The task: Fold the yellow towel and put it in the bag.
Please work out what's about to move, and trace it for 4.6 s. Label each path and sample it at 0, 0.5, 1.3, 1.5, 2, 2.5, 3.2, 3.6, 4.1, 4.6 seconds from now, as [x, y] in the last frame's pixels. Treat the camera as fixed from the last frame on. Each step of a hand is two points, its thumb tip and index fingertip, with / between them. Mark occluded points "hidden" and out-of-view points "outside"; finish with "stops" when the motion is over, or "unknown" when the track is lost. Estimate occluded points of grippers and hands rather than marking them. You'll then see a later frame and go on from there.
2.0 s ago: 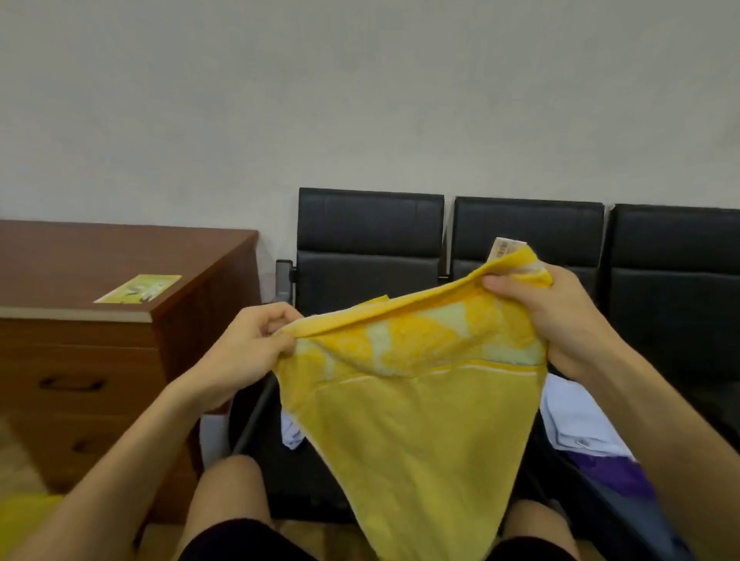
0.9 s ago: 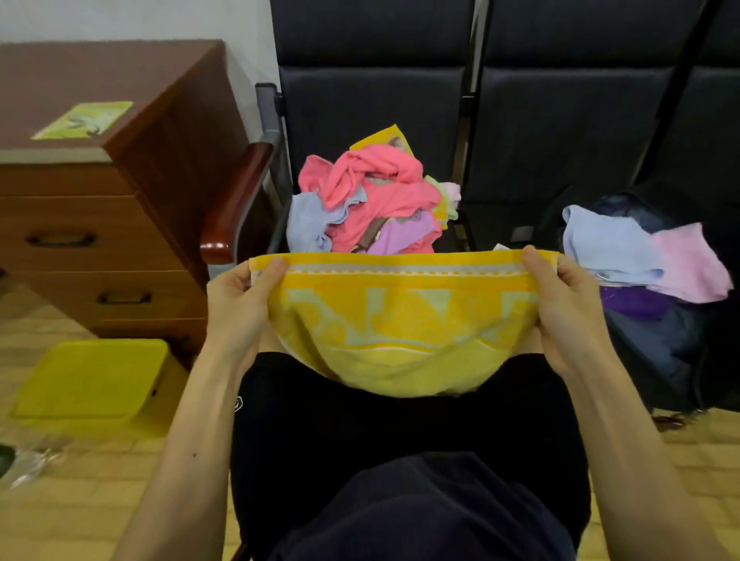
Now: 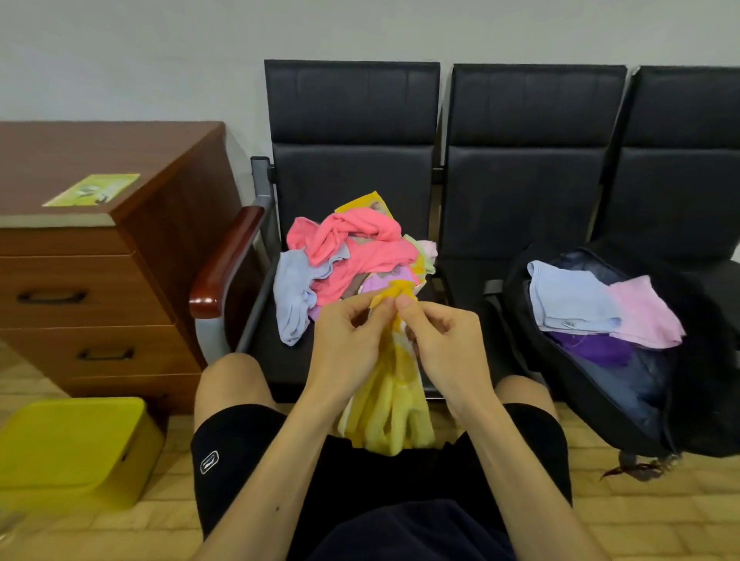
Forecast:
yellow towel with lemon-pattern band: [391, 387] [375, 366] [403, 292] [417, 283] [415, 275] [346, 297] [412, 295] [425, 306] [412, 311] [395, 330]
left hand: [393, 296]/[406, 308] [368, 280]/[382, 289] [333, 176]/[341, 190] [337, 174]/[353, 182] [337, 143]/[353, 146] [341, 127]/[354, 139] [292, 203]/[322, 217] [336, 247]/[410, 268] [401, 324]/[418, 310] [347, 245]/[357, 255]
right hand: [400, 293]/[406, 339] [424, 296]/[408, 297] [466, 149]/[456, 188] [476, 148]/[487, 201] [481, 130]/[467, 177] [379, 333]/[367, 331] [450, 184]/[425, 191] [474, 175]/[433, 191] [481, 185]/[437, 202] [448, 259]/[425, 257]

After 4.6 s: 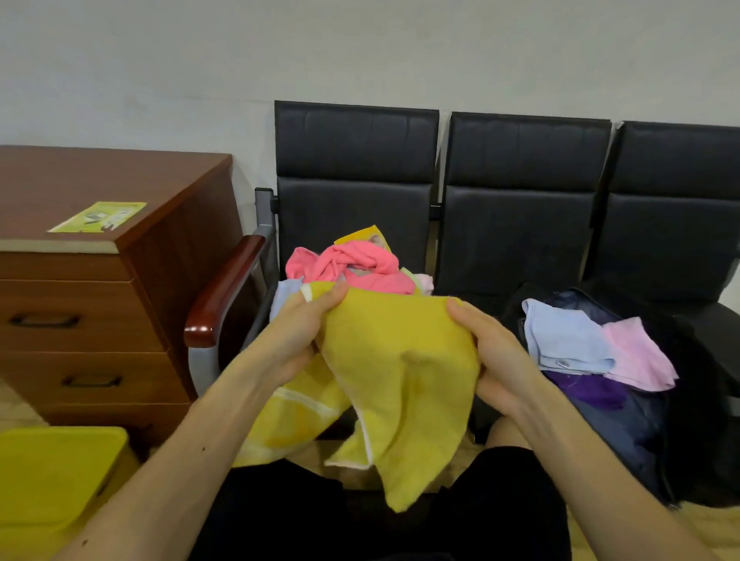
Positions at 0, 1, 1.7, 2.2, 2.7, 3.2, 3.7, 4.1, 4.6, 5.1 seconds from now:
yellow towel with lemon-pattern band: [393, 370] [390, 344] [395, 362] [389, 364] [360, 386] [387, 393] [396, 424] [397, 354] [402, 357] [403, 346]
left hand: [348, 283]/[357, 292] [358, 286]/[358, 269] [353, 295]/[348, 282] [354, 292]/[349, 291] [341, 240]/[333, 243] [311, 266]/[345, 283] [368, 335]/[346, 299] [370, 308]/[366, 282] [360, 330]/[357, 325] [367, 312]/[353, 318]
right hand: [446, 301]/[423, 298] [440, 295]/[446, 260] [446, 300]/[447, 279] [457, 301]/[454, 304] [400, 374]/[389, 361] [422, 352]/[407, 326] [436, 356]/[449, 341] [436, 344]/[440, 302] [432, 310]/[444, 284] [452, 297]/[455, 299]

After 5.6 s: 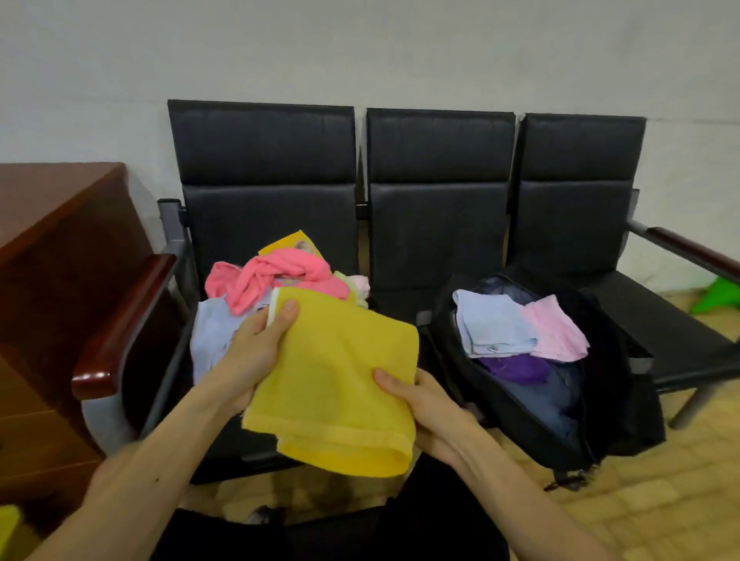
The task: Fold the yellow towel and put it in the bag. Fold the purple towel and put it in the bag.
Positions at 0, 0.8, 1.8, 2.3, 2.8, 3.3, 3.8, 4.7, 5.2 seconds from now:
yellow towel with lemon-pattern band: [338, 382] [498, 331] [488, 313] stops
light purple towel: [258, 377] [258, 377] [258, 377] [289, 381] [292, 383] [274, 273] [287, 216] [322, 281] [339, 319]
left hand: [297, 293]/[303, 301] [492, 327]/[470, 305] [404, 303]/[404, 301] [284, 408]/[283, 399] [283, 400]/[289, 412] [246, 199]/[247, 216] [258, 68]/[238, 64] [291, 77]/[301, 83] [289, 178]/[299, 171]
right hand: [372, 377]/[364, 366] [519, 324]/[525, 316] [450, 303]/[456, 296] [302, 394]/[296, 389] [288, 421]/[284, 412] [279, 227]/[276, 235] [273, 42]/[258, 52] [290, 115]/[275, 137] [289, 167]/[318, 197]

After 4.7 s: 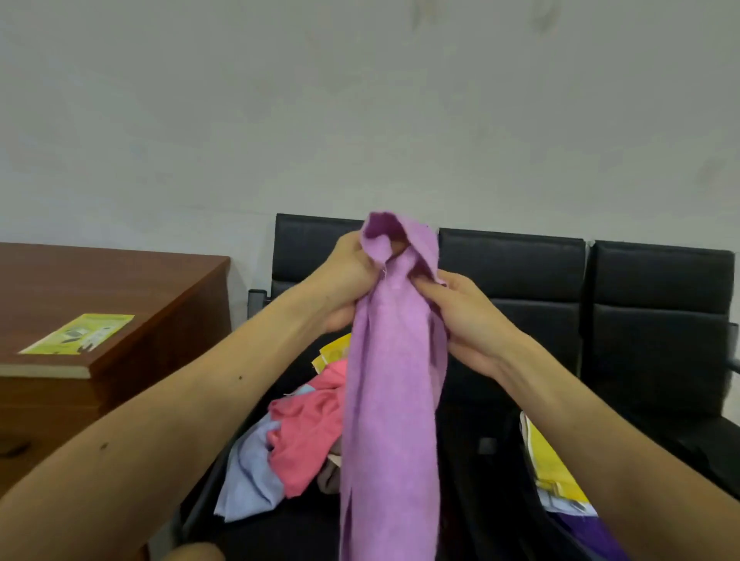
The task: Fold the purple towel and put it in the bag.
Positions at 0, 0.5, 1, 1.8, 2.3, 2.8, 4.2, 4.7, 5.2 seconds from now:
light purple towel: [393, 399] [405, 445] [384, 532] [384, 520] [380, 516] [384, 531] [368, 501] [387, 453] [393, 471]
left hand: [410, 247]/[417, 251] [394, 323]/[404, 318] [311, 457]/[311, 463] [290, 478]/[288, 477] [288, 450]/[292, 465] [381, 461]/[389, 470] [360, 423]/[377, 444] [324, 365]/[337, 377] [358, 369]/[375, 380]
right hand: [404, 274]/[387, 288] [396, 314]/[417, 340] [467, 435]/[460, 452] [483, 431]/[469, 456] [467, 447]/[454, 453] [400, 461]/[390, 460] [389, 481]/[375, 482] [429, 373]/[419, 374] [443, 403]/[421, 411]

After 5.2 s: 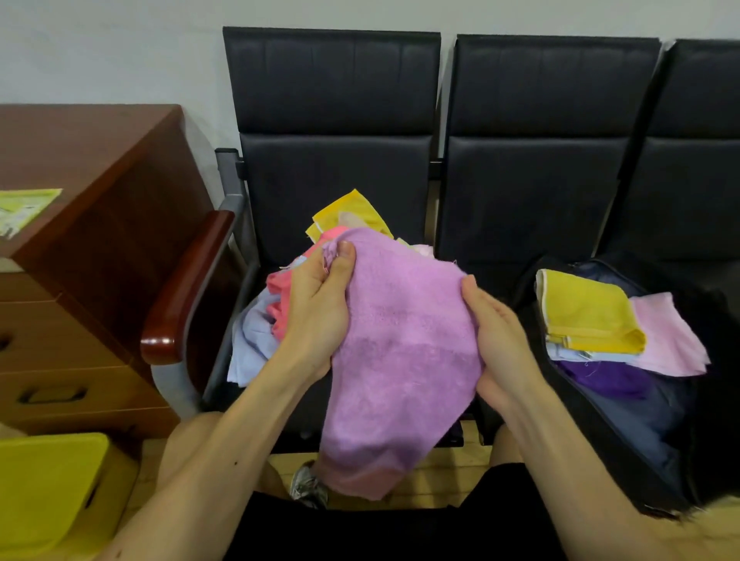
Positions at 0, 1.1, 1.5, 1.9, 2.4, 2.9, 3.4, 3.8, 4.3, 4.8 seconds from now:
light purple towel: [399, 353] [406, 378] [418, 348] [367, 410] [383, 362] [374, 345] [380, 347] [384, 350] [399, 350] [395, 423]
left hand: [347, 240]/[372, 253] [325, 310]/[340, 312] [329, 359]/[371, 377] [356, 308]/[370, 309] [345, 303]/[346, 315] [337, 269]/[339, 269] [331, 284]/[335, 265] [336, 286]/[337, 266] [377, 303]/[347, 245] [351, 305]/[329, 279]
right hand: [463, 275]/[433, 285] [461, 285]/[399, 291] [498, 267]/[446, 267] [393, 345]/[370, 356] [422, 314]/[426, 299] [439, 271]/[459, 256] [439, 292]/[441, 265] [452, 293]/[458, 287] [482, 292]/[471, 284] [403, 405]/[396, 388]

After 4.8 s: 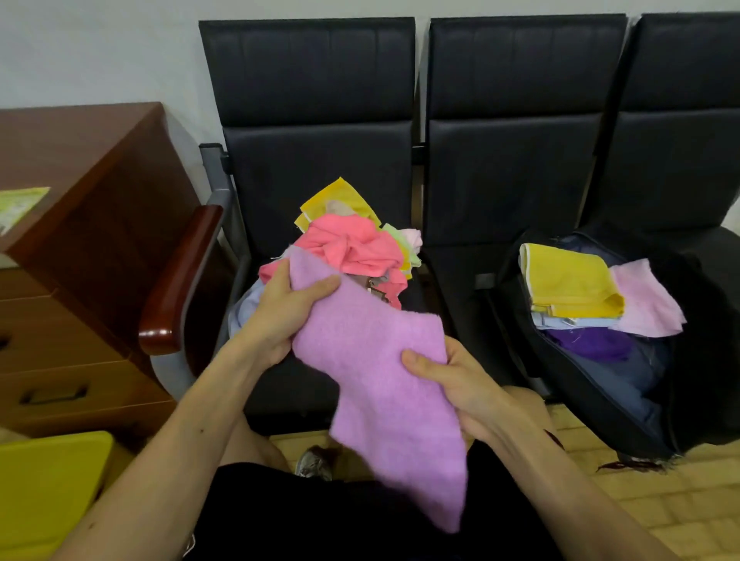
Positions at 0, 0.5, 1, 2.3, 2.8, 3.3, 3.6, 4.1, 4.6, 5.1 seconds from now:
light purple towel: [387, 382] [401, 383] [399, 357] [536, 313] [555, 317] [665, 304] [642, 291] [629, 298] [619, 283] [619, 283]
left hand: [340, 277]/[318, 256] [359, 327]/[365, 312] [348, 319]/[352, 305] [519, 243]/[522, 242] [567, 248]/[572, 264] [636, 285]/[651, 263] [626, 277]/[619, 255] [611, 284]/[607, 269] [405, 299]/[407, 294] [350, 303]/[351, 291]
right hand: [392, 359]/[385, 348] [415, 318]/[402, 313] [423, 324]/[448, 300] [609, 283]/[586, 269] [607, 323]/[587, 314] [692, 282]/[687, 274] [666, 276]/[671, 269] [661, 282]/[671, 278] [439, 305]/[439, 296] [363, 301]/[364, 288]

